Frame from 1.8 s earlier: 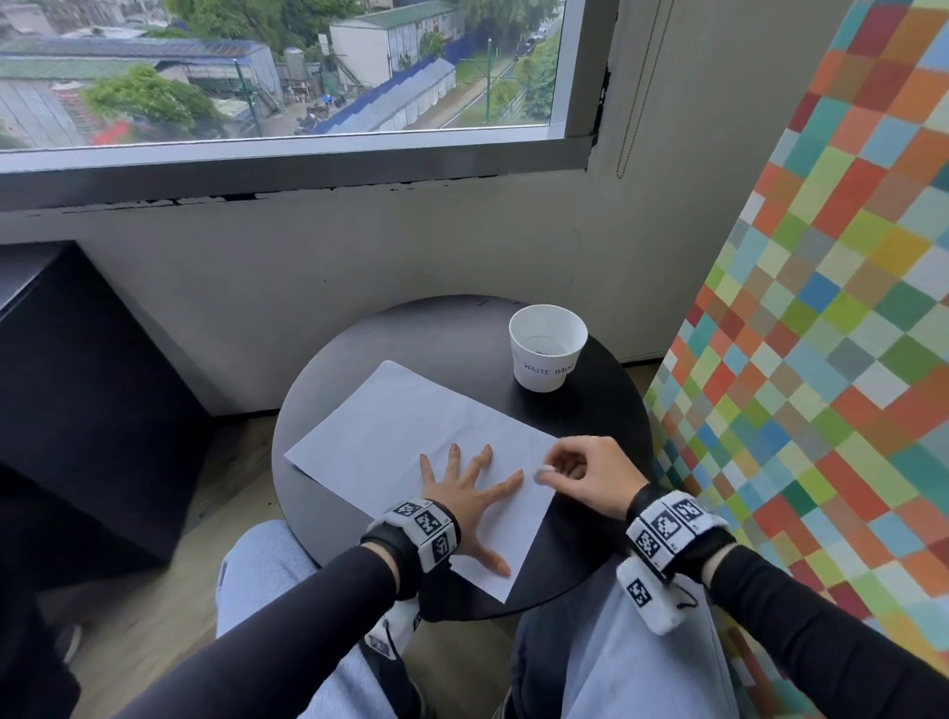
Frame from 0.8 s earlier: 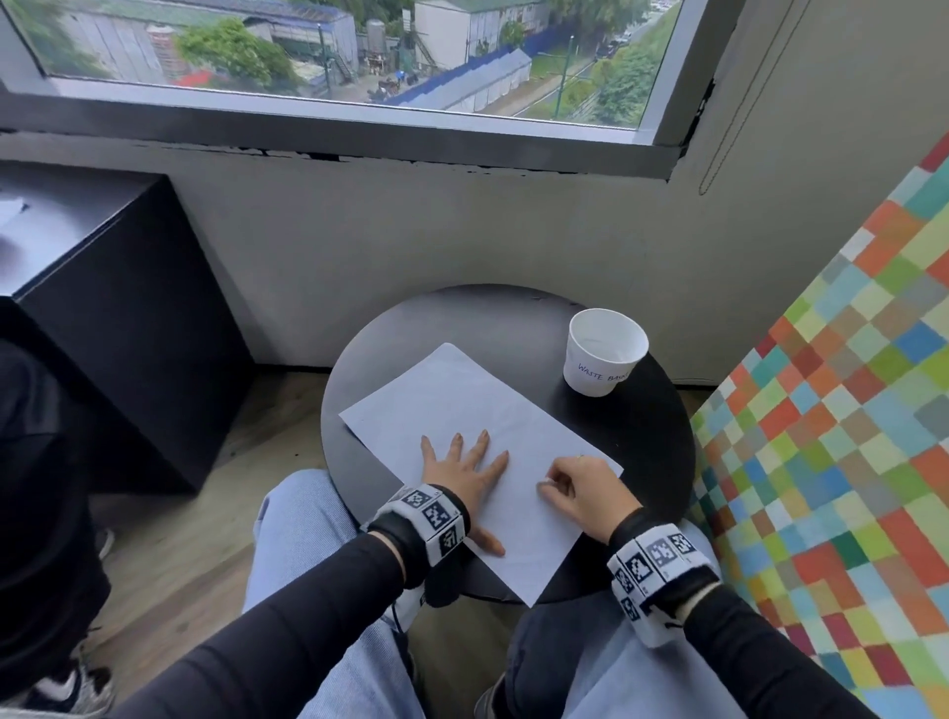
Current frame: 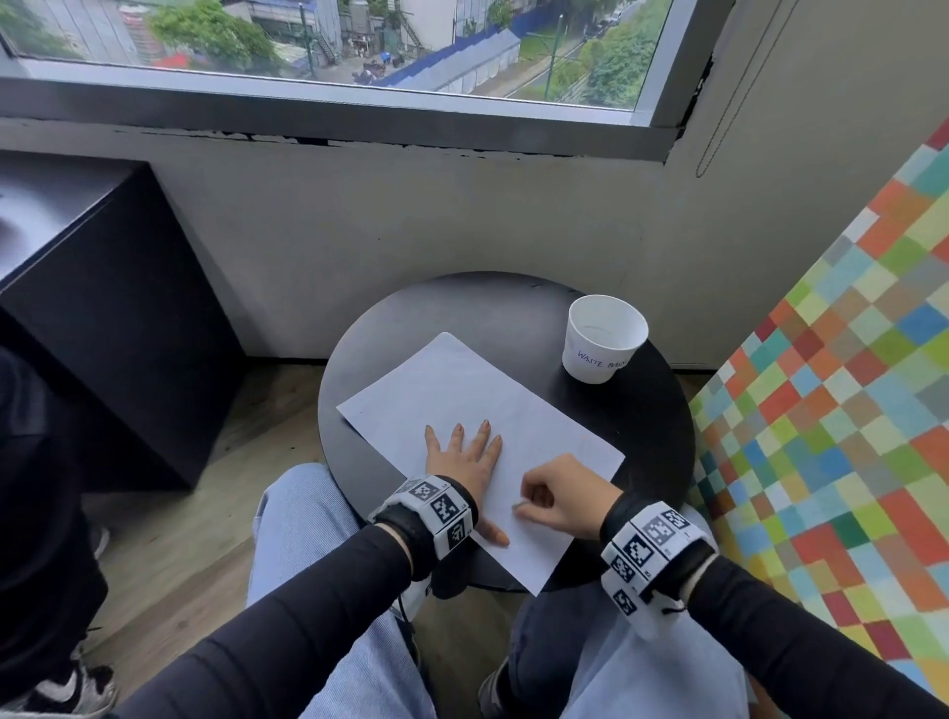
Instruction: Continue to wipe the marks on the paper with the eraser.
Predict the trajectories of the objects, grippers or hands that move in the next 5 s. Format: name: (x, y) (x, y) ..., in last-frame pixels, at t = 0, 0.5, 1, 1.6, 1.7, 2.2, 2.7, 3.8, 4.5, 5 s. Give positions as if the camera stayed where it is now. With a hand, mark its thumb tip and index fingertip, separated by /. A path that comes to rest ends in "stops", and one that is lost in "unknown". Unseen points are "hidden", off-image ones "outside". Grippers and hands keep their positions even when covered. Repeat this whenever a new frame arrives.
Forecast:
small white eraser: (520, 506) (543, 463) (518, 490) (537, 456) (506, 491) (504, 481) (512, 457) (501, 492) (588, 473) (572, 487)
left hand: (504, 541)/(493, 431) (504, 540)/(495, 430) (504, 541)/(495, 430) (503, 542)/(494, 431) (505, 541)/(494, 431) (505, 543)/(488, 428) (505, 543)/(474, 424) (503, 545)/(470, 422) (539, 524)/(526, 437) (547, 536)/(547, 455)
right hand: (521, 503)/(534, 506) (540, 464)/(554, 471) (519, 493)/(534, 497) (529, 466)/(542, 471) (507, 499)/(522, 503) (514, 474)/(530, 478) (513, 461)/(525, 467) (509, 486)/(521, 492) (577, 479)/(595, 487) (565, 496)/(579, 504)

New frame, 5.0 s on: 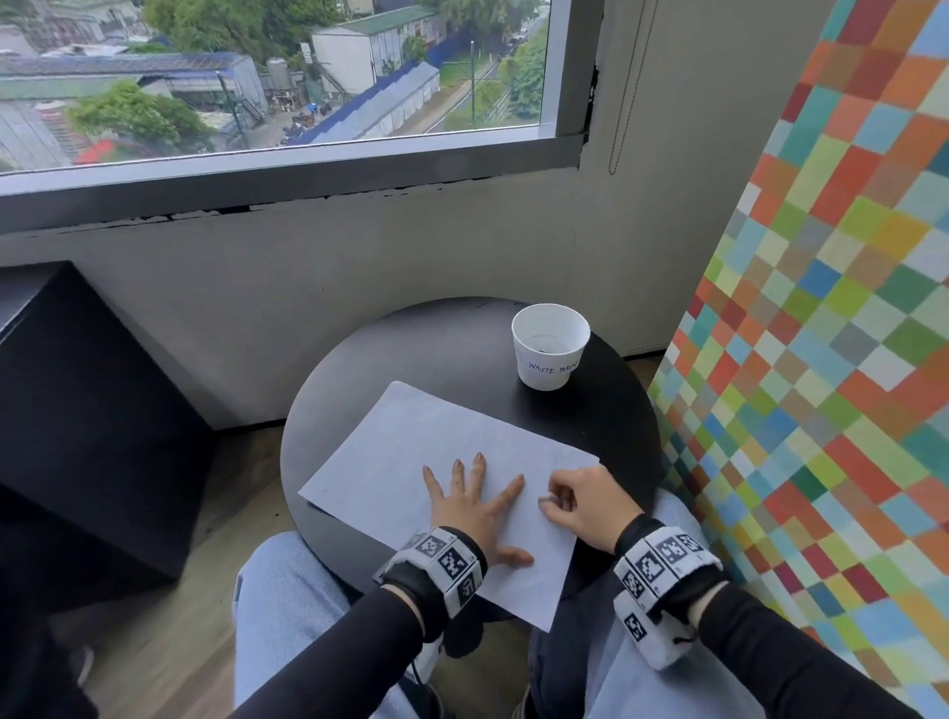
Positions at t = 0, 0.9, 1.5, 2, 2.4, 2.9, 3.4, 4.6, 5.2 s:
small white eraser: (546, 500) (550, 496) (542, 492) (526, 509) (539, 475) (544, 492) (521, 507) (525, 487) (567, 468)
left hand: (531, 555)/(518, 472) (533, 555)/(518, 469) (533, 554)/(516, 467) (533, 556)/(516, 466) (532, 557)/(517, 467) (532, 559)/(515, 468) (534, 556)/(491, 460) stops
right hand: (540, 510)/(555, 515) (545, 502)/(559, 507) (540, 494)/(554, 497) (531, 499)/(544, 502) (534, 484)/(546, 486) (542, 498)/(556, 499) (529, 503)/(540, 505) (527, 493)/(540, 498) (561, 476)/(567, 470)

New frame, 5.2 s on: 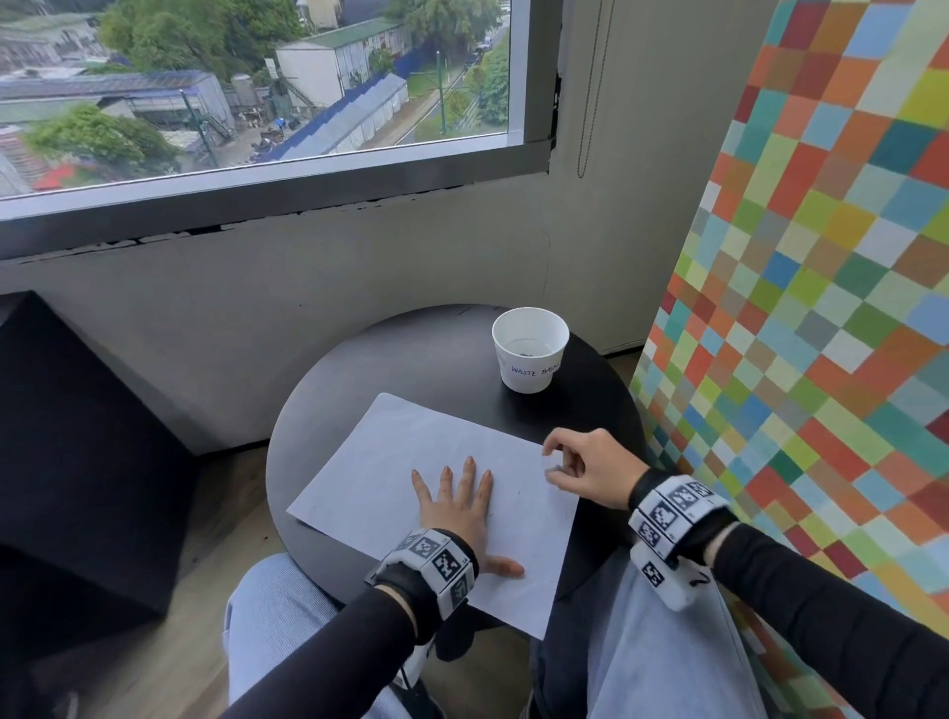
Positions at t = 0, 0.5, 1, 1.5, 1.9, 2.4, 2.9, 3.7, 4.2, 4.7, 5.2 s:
small white eraser: (555, 468) (556, 518) (551, 514) (550, 552) (545, 570) (548, 529) (566, 523) (570, 535) (570, 528) (575, 523) (572, 535)
left hand: (521, 569)/(486, 469) (528, 588)/(540, 487) (542, 585)/(547, 485) (544, 587)/(545, 484) (543, 590)/(545, 483) (543, 588)/(544, 483) (543, 589)/(544, 483) (543, 591)/(549, 484) (544, 590)/(549, 482) (565, 561)/(561, 480) (562, 562)/(560, 478)
right hand: (549, 476)/(554, 470) (551, 523)/(559, 520) (548, 519)/(561, 521) (547, 553)/(559, 552) (544, 566)/(554, 565) (552, 525)/(567, 528) (562, 525)/(580, 529) (568, 533)/(589, 537) (567, 536)/(587, 539) (573, 521)/(590, 524) (573, 531)/(590, 531)

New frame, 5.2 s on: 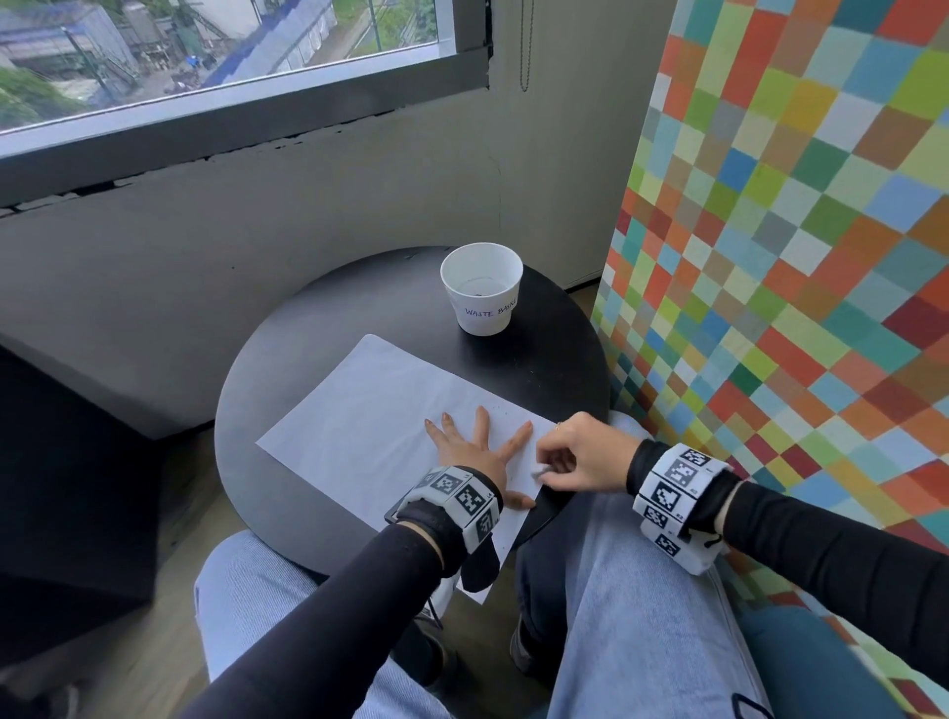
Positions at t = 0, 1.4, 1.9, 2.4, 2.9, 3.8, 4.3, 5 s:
small white eraser: (540, 473) (529, 470) (539, 436) (527, 445) (524, 449) (517, 468) (518, 454) (515, 463)
left hand: (533, 499)/(525, 418) (511, 511)/(520, 434) (511, 511)/(520, 433) (511, 510)/(513, 428) (512, 511)/(514, 427) (511, 510)/(504, 422) stops
right hand: (540, 468)/(557, 466) (528, 467)/(540, 467) (536, 437)/(552, 443) (523, 462)/(537, 460) (521, 459)/(537, 457) (515, 462)/(530, 460) (514, 462)/(529, 459) (512, 475)/(525, 471)

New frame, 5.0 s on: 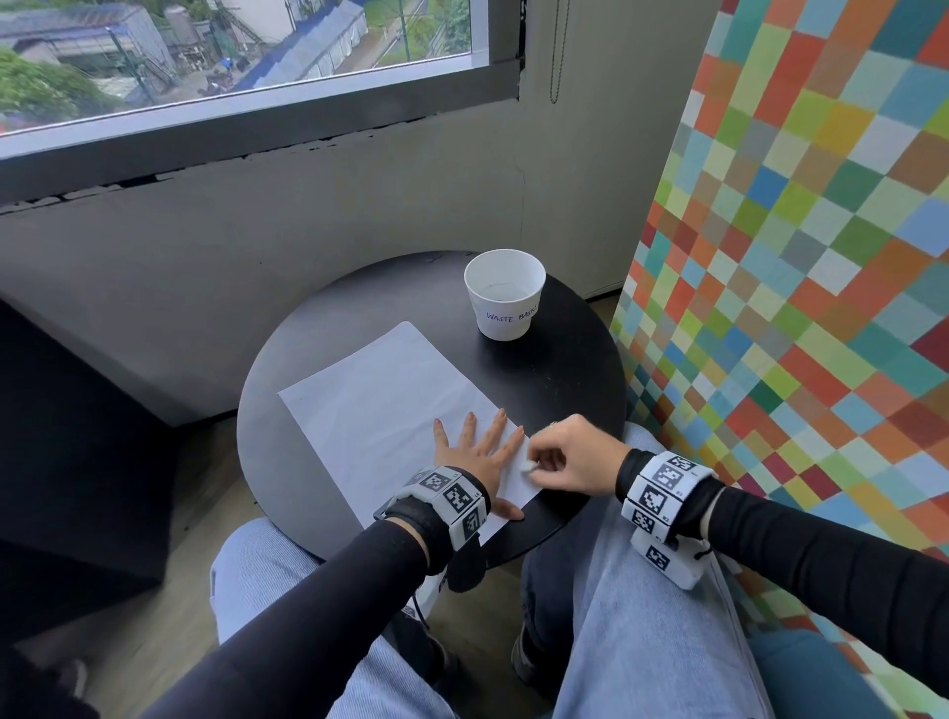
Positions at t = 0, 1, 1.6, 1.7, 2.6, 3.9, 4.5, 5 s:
small white eraser: (529, 467) (522, 462) (525, 447) (516, 484) (517, 466) (514, 452) (506, 488) (510, 443)
left hand: (522, 516)/(518, 427) (523, 514)/(512, 421) (522, 515)/(510, 421) (522, 515)/(510, 421) (481, 527)/(503, 418) (482, 526)/(498, 414) stops
right hand: (526, 479)/(539, 476) (519, 475)/(531, 472) (521, 461)/(536, 458) (515, 486)/(528, 481) (515, 478)/(533, 477) (513, 455)/(532, 453) (507, 497)/(523, 492) (510, 451)/(530, 452)

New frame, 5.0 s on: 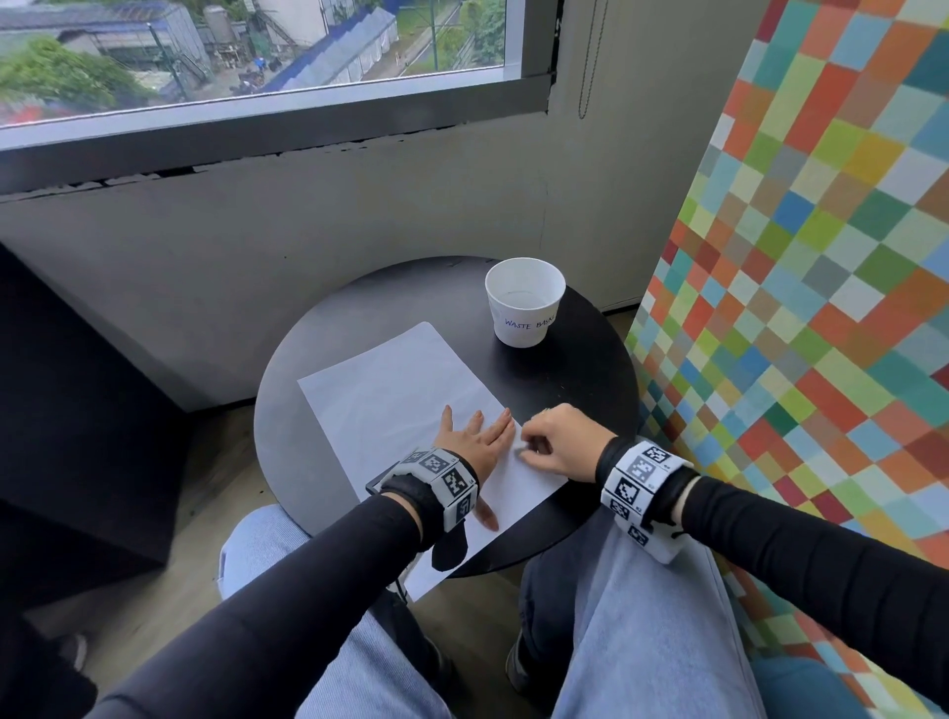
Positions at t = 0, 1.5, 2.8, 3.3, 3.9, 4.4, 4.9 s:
right hand: (520, 456)/(540, 458) (529, 445)/(539, 446) (527, 437)/(526, 434) (529, 441)/(527, 440) (525, 437)/(524, 437) (527, 443)/(526, 443) (537, 444)/(535, 448)

